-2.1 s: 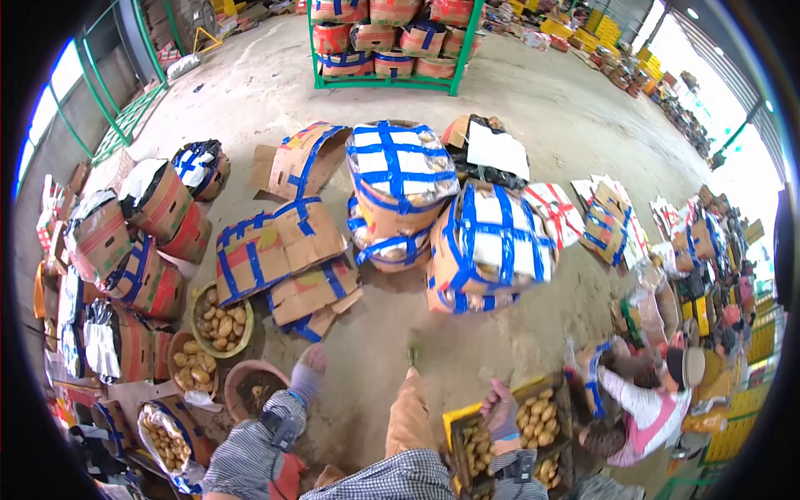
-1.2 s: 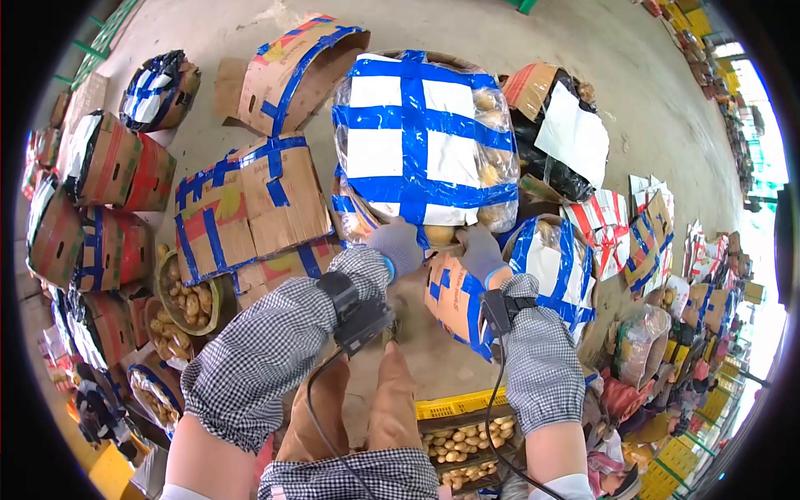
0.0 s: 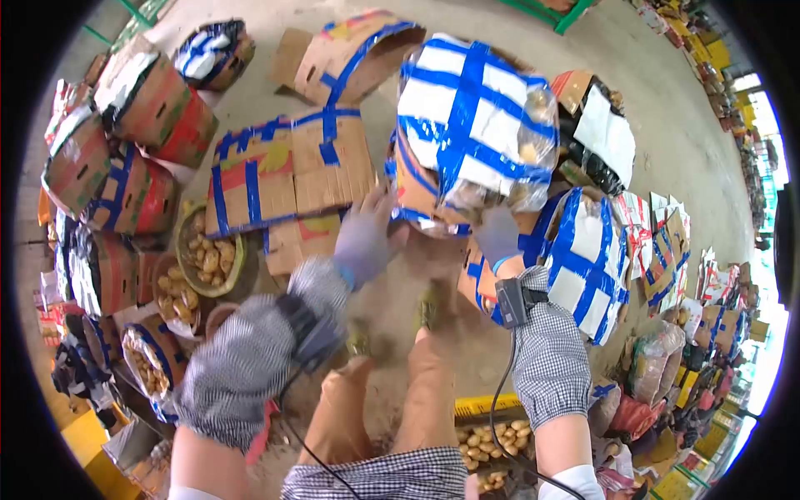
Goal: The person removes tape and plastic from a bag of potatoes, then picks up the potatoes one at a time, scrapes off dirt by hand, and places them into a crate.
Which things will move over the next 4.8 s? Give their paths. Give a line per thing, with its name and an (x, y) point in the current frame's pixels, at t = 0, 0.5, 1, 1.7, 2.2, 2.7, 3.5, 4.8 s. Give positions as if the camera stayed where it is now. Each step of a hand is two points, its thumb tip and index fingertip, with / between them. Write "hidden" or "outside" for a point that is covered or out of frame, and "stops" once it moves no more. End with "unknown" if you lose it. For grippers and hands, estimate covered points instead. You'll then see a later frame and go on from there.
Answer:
round cardboard carton of potatoes: (470, 137) (476, 159) (475, 190) (462, 221) (375, 351) (383, 374) (367, 407) (371, 402)
white cover with blue tape and clear plastic: (475, 119) (483, 149) (492, 189) (478, 236) (369, 368) (373, 393) (354, 434) (356, 425)
left hand: (402, 227)/(395, 195) (424, 200)/(437, 187) (446, 196)/(458, 189) (425, 245)/(427, 240) (347, 415)/(345, 414) (337, 424)/(340, 420) (329, 456)/(331, 451) (339, 457)/(337, 449)
right hand: (472, 215)/(480, 216) (477, 214)/(482, 211) (465, 214)/(483, 206) (450, 257)/(464, 250) (371, 425)/(373, 422) (365, 435)/(365, 427) (351, 463)/(348, 456) (368, 412)/(371, 407)

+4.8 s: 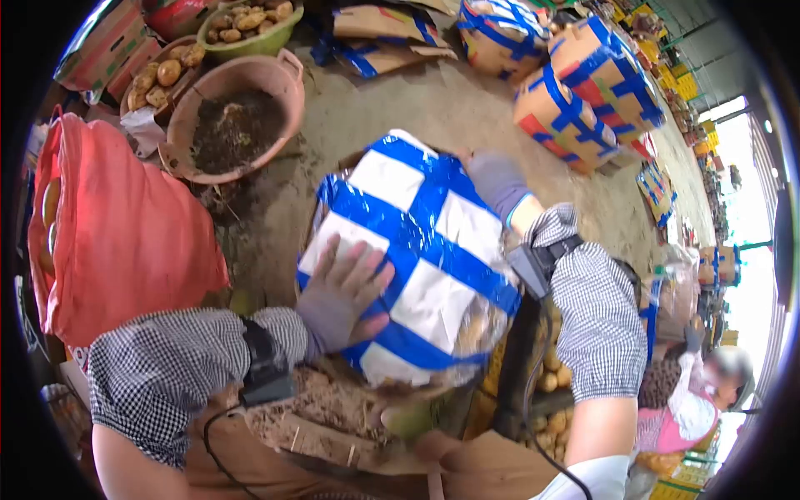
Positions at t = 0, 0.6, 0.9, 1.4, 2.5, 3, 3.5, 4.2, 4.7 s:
white cover with blue tape and clear plastic: (410, 256) (410, 256) (410, 256) (410, 256) (410, 256) (410, 256) (410, 256) (410, 256) (426, 265)
left hand: (382, 319)/(390, 269) (379, 311)/(387, 267) (381, 309)/(386, 267) (377, 303)/(384, 265) (394, 341)/(401, 299) (395, 340)/(402, 299) (399, 312)/(416, 290) (395, 341)/(416, 318) (467, 201)/(443, 160)
right hand: (467, 164)/(469, 162) (527, 222)/(530, 225) (535, 249)/(535, 252) (521, 299)/(523, 302) (401, 152)/(416, 161) (367, 175)/(373, 174) (304, 251)/(314, 253) (489, 327)/(513, 297) (464, 348)/(478, 336)

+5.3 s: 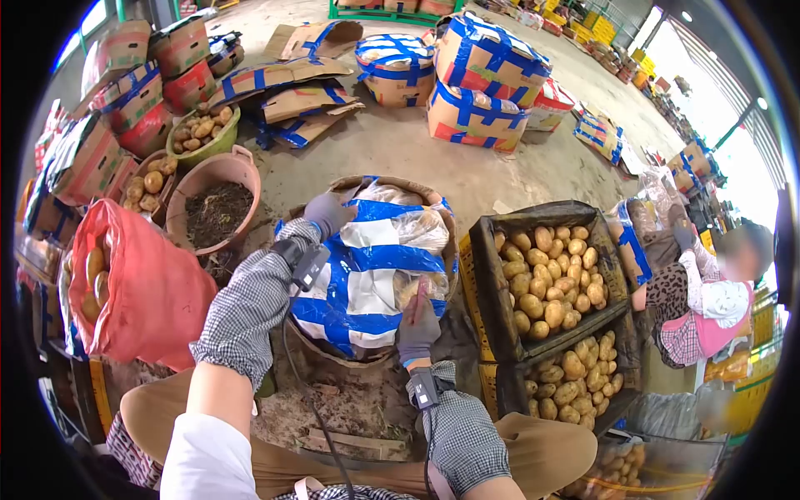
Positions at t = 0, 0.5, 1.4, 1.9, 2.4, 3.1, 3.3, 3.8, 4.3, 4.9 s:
white cover with blue tape and clear plastic: (362, 272) (362, 280) (370, 294) (355, 320) (326, 433) (310, 462) (312, 481) (351, 385) (355, 398) (355, 398)
small cutting blade: (421, 290) hidden hidden (478, 290) (452, 334) hidden hidden hidden hidden hidden
left hand: (356, 211)/(340, 203) (346, 232)/(339, 230) (352, 257)/(350, 255) (371, 374)/(364, 363) (322, 491)/(312, 482) outside outside (346, 424)/(342, 414) (338, 293)/(302, 247) (276, 278)/(275, 282)
right hand: (411, 300)/(419, 288) (405, 243)/(408, 231) (323, 187)/(329, 184) (476, 303)/(478, 289) (450, 345)/(447, 335) (375, 351)/(375, 338) (390, 388)/(392, 376) (383, 396)/(380, 386) (379, 395)/(377, 377) (391, 391)/(386, 373)

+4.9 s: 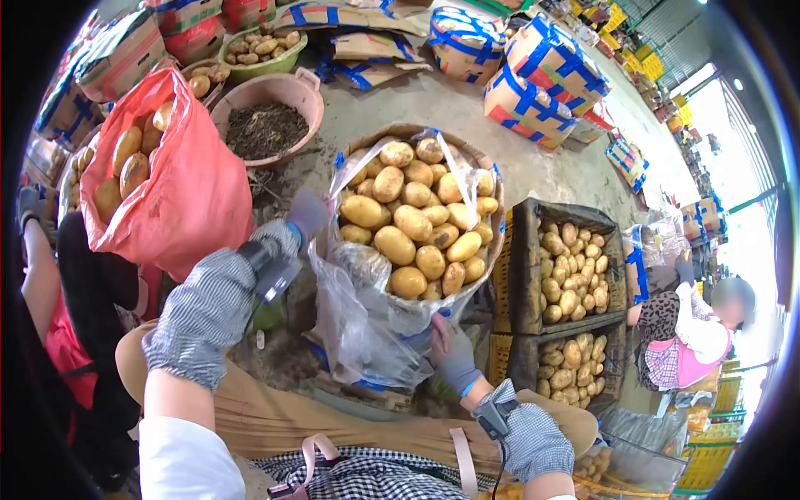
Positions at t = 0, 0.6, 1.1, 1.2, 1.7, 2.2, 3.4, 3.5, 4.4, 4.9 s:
white cover with blue tape and clear plastic: (369, 337) (369, 337) (369, 337) (369, 337) (369, 337) (369, 337) (369, 337) (369, 337) (375, 341) (414, 345)
yellow potato: (412, 224) (415, 222) (364, 234) (378, 272) (462, 360) (582, 285) hidden hidden hidden hidden
yellow potato: (395, 245) (395, 245) (395, 245) (395, 245) (395, 245) (399, 246) (541, 305) (587, 288) hidden hidden
left hand: (328, 204)/(325, 208) (346, 360)/(357, 304) (318, 315)/(300, 278) (341, 300)/(335, 270) (443, 362)/(440, 341) (416, 246)/(394, 214) (398, 399)/(400, 346) (382, 353)/(385, 304) (420, 370)/(419, 347) (400, 306)/(385, 286)
right hand: (433, 336)/(434, 317) (370, 222)/(381, 207) (358, 259)/(378, 215) (377, 300)/(390, 249) (457, 383)/(482, 348) (548, 314)/(539, 304) (536, 325)/(550, 298) (570, 304)/(563, 290) (443, 315)/(448, 292) (350, 258)/(372, 250)

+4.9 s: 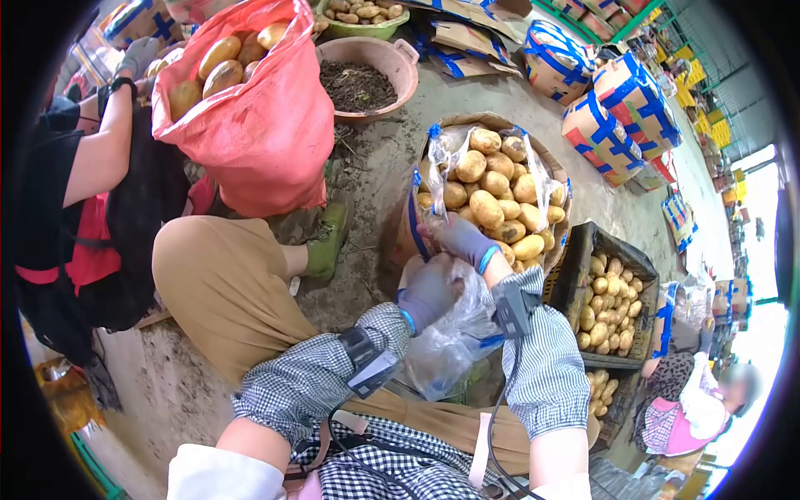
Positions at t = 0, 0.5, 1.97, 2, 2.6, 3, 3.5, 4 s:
white cover with blue tape and clear plastic: (450, 331) (467, 333) (452, 335) stops
yellow potato: hidden hidden (603, 323) (608, 327) outside hidden hidden hidden
yellow potato: (486, 209) (486, 209) (486, 209) (486, 209) (486, 209) (486, 209) (486, 209) (524, 251)
left hand: (458, 284)/(448, 261) (476, 312)/(480, 286) (377, 243)/(374, 220) (377, 233)/(374, 207) (466, 286)/(484, 253) (444, 309)/(448, 273) (481, 248)/(493, 217) (529, 272)/(535, 234)
right hand: (423, 224)/(442, 224) (459, 224)/(456, 213) (625, 340)/(615, 319) (630, 345)/(622, 324) outside unknown

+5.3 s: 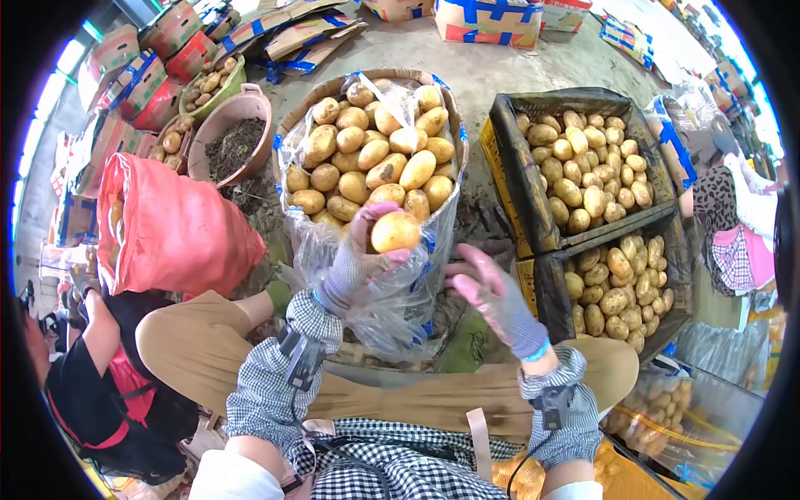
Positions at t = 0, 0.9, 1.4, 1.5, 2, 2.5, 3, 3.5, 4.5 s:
yellow potato: (395, 234) (600, 273) hidden hidden hidden hidden hidden hidden hidden
yellow potato: (386, 197) (388, 199) (420, 228) (436, 238) (464, 258) hidden hidden hidden hidden
long yellow potato: (418, 170) (418, 170) (418, 170) (418, 170) (418, 170) (422, 163) (436, 193) (472, 229) (492, 240)
left hand: (409, 255)/(394, 210) (391, 215)/(386, 177) (415, 247)/(417, 200) (431, 266)/(433, 210) (454, 267)/(463, 228) (433, 182)/(418, 151) (437, 220)/(435, 175) (453, 265)/(449, 210) (461, 235)/(470, 224)
right hand: (457, 283)/(461, 246) (581, 273)/(606, 238) (459, 283)/(462, 244) (462, 281)/(468, 237) (461, 287)/(476, 234) (550, 276)/(569, 247) (473, 251)/(464, 230) (472, 262)/(492, 203) (495, 266)/(510, 214)

